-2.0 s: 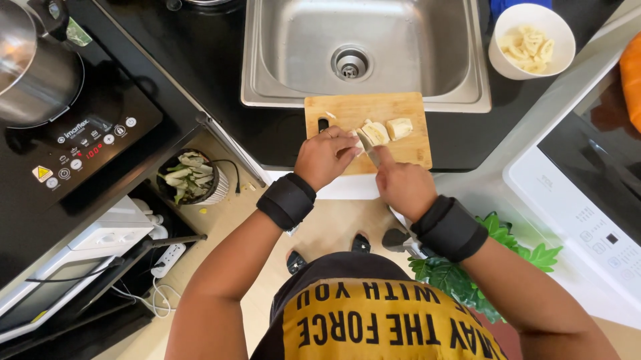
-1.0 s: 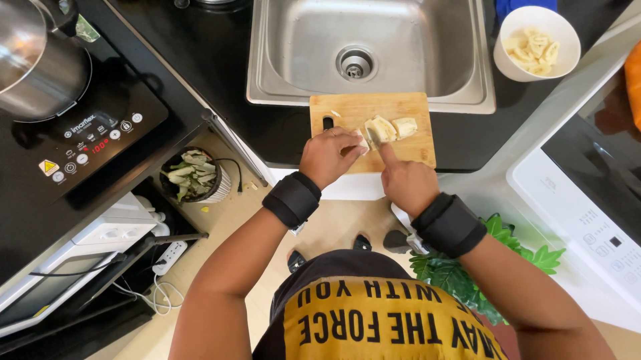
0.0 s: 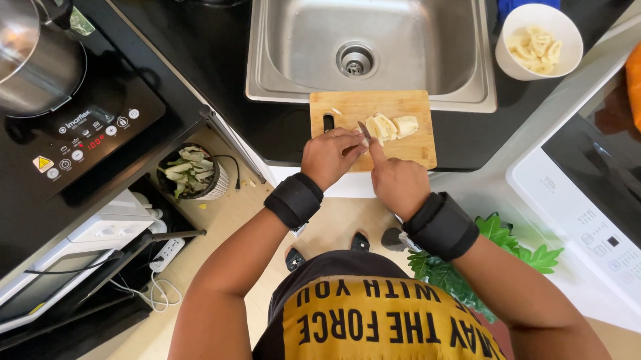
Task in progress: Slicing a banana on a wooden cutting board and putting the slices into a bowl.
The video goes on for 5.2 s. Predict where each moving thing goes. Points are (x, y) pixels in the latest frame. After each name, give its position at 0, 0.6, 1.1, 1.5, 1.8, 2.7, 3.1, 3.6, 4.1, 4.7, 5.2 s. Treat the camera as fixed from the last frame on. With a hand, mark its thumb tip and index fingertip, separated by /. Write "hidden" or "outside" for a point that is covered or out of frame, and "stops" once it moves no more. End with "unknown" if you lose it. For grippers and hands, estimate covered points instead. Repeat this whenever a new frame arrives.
small kitchen knife: (369, 140) (371, 141) (367, 137) (366, 140) (374, 155) (370, 147) (367, 141) (362, 134) (373, 150) (369, 147) (387, 164)
right hand: (377, 168)/(375, 139) (381, 160)/(387, 162) (376, 159)/(382, 159) (377, 157)/(382, 157) (383, 175)/(389, 174) (382, 169)/(377, 140) (379, 172)/(373, 139) (376, 166)/(370, 134) (377, 160)/(384, 165) (376, 166)/(383, 168) (395, 185)/(404, 186)

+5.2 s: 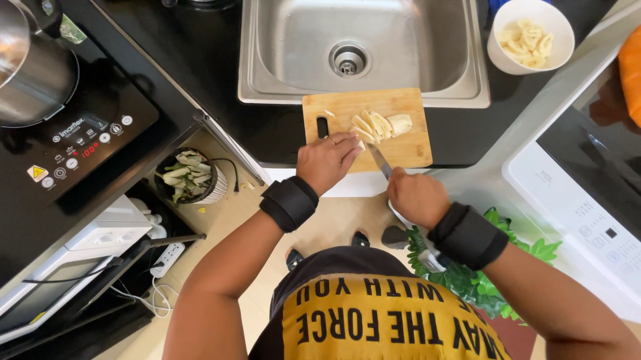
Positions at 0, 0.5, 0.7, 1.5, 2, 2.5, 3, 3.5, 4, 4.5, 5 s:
small kitchen knife: (382, 163) (390, 149) (404, 143) (430, 129) (358, 159) (361, 155) (344, 152) (341, 150) (344, 150) (346, 146) (344, 153)
peeled banana chunk: (400, 124) (400, 124) (400, 124) (398, 113) (327, 157) (333, 148) (329, 148) (333, 150) stops
left hand: (359, 151)/(357, 143) (342, 154)/(354, 140) (336, 145)/(345, 135) (384, 115)/(386, 110) (318, 151)/(334, 149) (338, 160)/(326, 141) (328, 155)/(331, 138) (327, 154)/(331, 143) (330, 153)/(334, 138) (335, 158)/(333, 143) (334, 158)/(335, 140)
right hand: (390, 184)/(399, 185) (399, 166)/(406, 171) (411, 159)/(419, 166) (432, 146)/(432, 163) (367, 173)/(374, 173) (372, 172)/(377, 166) (353, 170)/(360, 165) (348, 171)/(355, 167) (352, 170)/(360, 165) (357, 165)/(364, 161) (350, 173)/(357, 167)

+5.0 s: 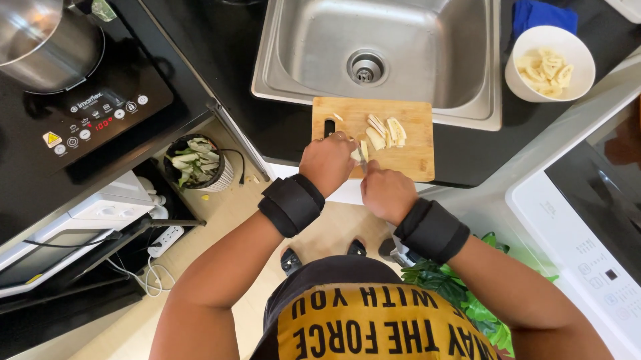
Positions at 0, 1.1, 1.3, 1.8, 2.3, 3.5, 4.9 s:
right hand: (367, 180)/(374, 175) (378, 176)/(386, 174) (374, 180)/(383, 179) (370, 179)/(376, 175) (376, 177)/(384, 176) (375, 171)/(381, 168) (378, 171)/(385, 169)

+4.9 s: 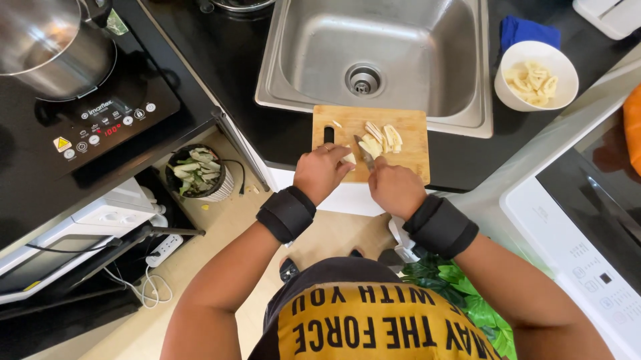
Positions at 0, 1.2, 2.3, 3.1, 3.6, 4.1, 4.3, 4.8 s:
small kitchen knife: (367, 156) (359, 167) (360, 161) (359, 157) (360, 162) (360, 162) (362, 155) (360, 160)
right hand: (375, 174)/(381, 173) (365, 187)/(371, 184) (367, 180)/(373, 180) (368, 178)/(376, 177) (369, 183)/(376, 182) (370, 178)/(375, 177) (372, 175)/(379, 173) (369, 181)/(377, 180)

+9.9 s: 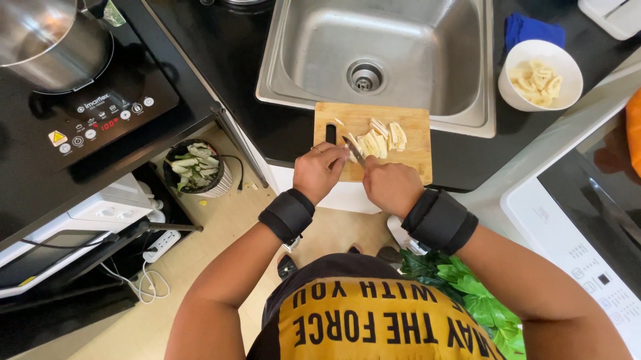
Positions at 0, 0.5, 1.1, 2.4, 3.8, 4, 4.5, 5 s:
small kitchen knife: (356, 153) (359, 164) (409, 150) (433, 143) (601, 95) (603, 96) (626, 85) (640, 74)
bunch of banana slices: (381, 139) (381, 139) (377, 144) (389, 138) (603, 81) (610, 84) (605, 76) (605, 76)
left hand: (346, 154)/(346, 151) (346, 152)/(346, 149) (353, 148)/(349, 126) (384, 144)/(387, 131) (600, 80)/(605, 80) (602, 78)/(597, 86) (619, 58)/(610, 64) (594, 35)/(595, 26)
right hand: (368, 174)/(375, 172) (370, 181)/(375, 177) (414, 169)/(422, 171) (443, 159)/(449, 159) (610, 102)/(610, 105) (614, 103)/(614, 107) (628, 101)/(629, 108) outside

